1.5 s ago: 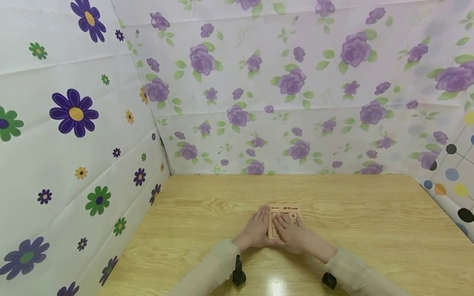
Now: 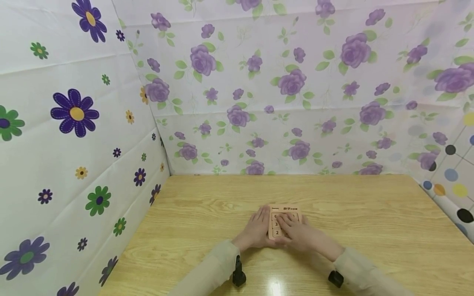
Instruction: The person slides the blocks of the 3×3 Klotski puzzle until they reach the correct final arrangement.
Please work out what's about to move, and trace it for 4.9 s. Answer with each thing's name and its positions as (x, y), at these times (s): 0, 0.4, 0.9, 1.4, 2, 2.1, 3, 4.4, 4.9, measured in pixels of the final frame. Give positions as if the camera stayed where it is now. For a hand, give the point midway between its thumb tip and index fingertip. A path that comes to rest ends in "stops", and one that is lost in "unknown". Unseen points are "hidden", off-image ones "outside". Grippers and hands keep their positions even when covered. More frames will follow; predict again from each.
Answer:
wooden number 8 tile: (293, 216) (293, 216) (293, 216) (293, 216) (292, 216) (292, 217) hidden (284, 216) (284, 216)
right hand: (273, 224) (277, 224) (282, 223) unknown

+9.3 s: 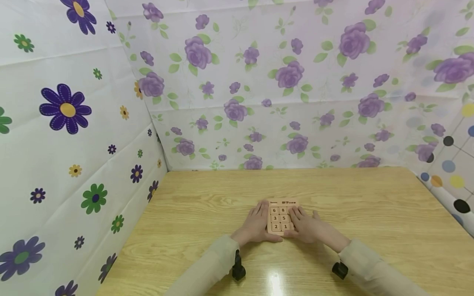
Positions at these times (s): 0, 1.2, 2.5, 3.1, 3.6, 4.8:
right hand: (283, 219) (283, 219) (289, 236) (288, 237) (286, 232) unknown

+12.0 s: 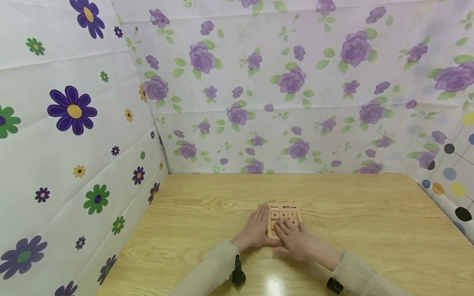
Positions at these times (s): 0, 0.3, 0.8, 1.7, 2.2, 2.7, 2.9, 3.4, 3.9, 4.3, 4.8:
right hand: (270, 235) (270, 237) (271, 241) (271, 241) (270, 233) (270, 225) unknown

